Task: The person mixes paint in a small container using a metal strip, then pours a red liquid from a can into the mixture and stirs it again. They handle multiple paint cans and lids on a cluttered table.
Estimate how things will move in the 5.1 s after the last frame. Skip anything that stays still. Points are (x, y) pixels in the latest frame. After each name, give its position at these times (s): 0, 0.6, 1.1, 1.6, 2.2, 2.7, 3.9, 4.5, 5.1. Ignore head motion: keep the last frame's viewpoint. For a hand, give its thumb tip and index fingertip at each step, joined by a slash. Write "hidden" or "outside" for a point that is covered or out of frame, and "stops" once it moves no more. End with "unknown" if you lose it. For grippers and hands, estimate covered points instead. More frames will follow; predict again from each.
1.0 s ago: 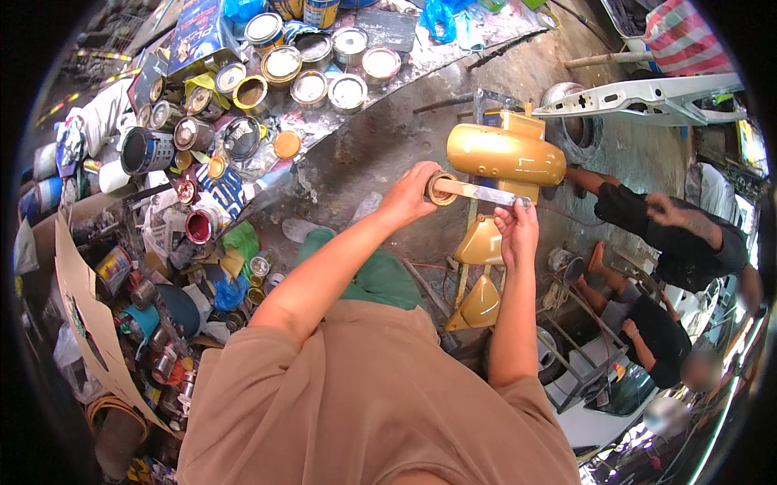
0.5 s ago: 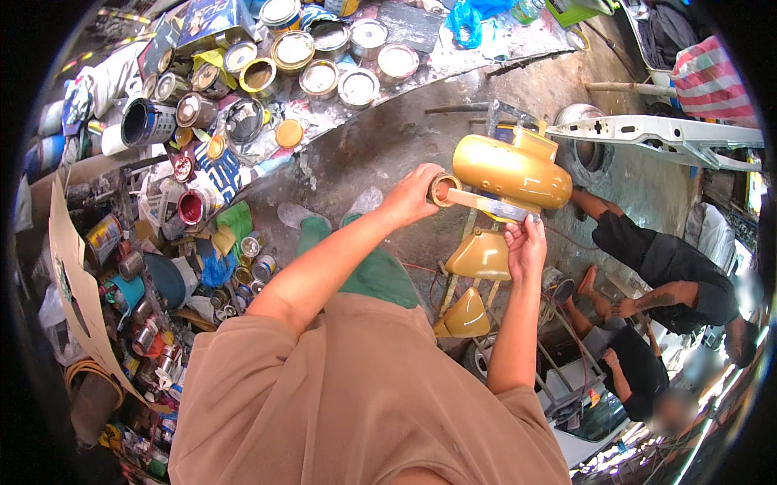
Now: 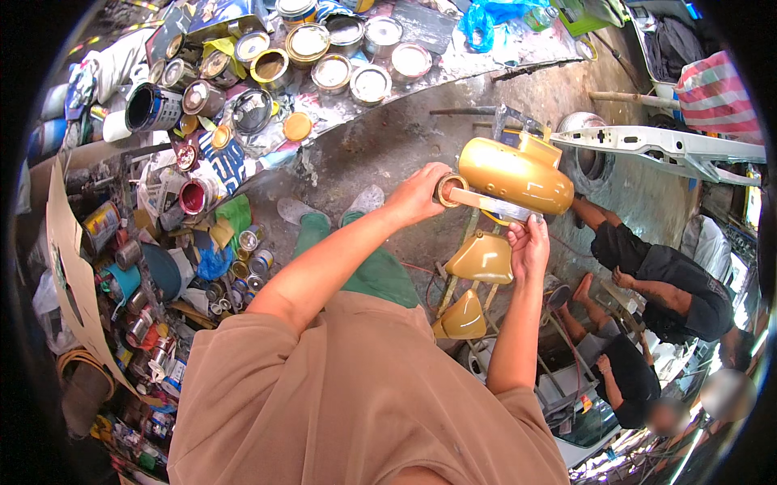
small can of gold-brown paint: (450, 190) (440, 199) (348, 224) (273, 209) (262, 161) (260, 167) (240, 171) stops
metal stirring strip: (492, 205) (484, 204) (356, 248) (253, 218) (235, 157) (246, 155) (258, 168) (251, 164) (235, 180)
open blue-labelled can of black paint: (154, 108) (154, 108) (154, 108) (154, 108) (154, 108) (154, 108) (145, 122) (178, 161) (183, 171)
left hand: (445, 204)/(447, 172) (439, 212)/(439, 176) (367, 233)/(342, 197) (299, 212)/(258, 188) (286, 164)/(252, 150) (284, 174)/(241, 163) (173, 129)/(137, 121) (202, 179)/(170, 137) (203, 192)/(188, 148)
right hand: (533, 216)/(529, 209) (525, 212)/(522, 204) (368, 256)/(363, 249) (265, 224)/(261, 214) (244, 159)/(242, 149) (253, 151)/(256, 144) (266, 157)/(274, 150) (264, 162)/(274, 159) (246, 177)/(256, 168)

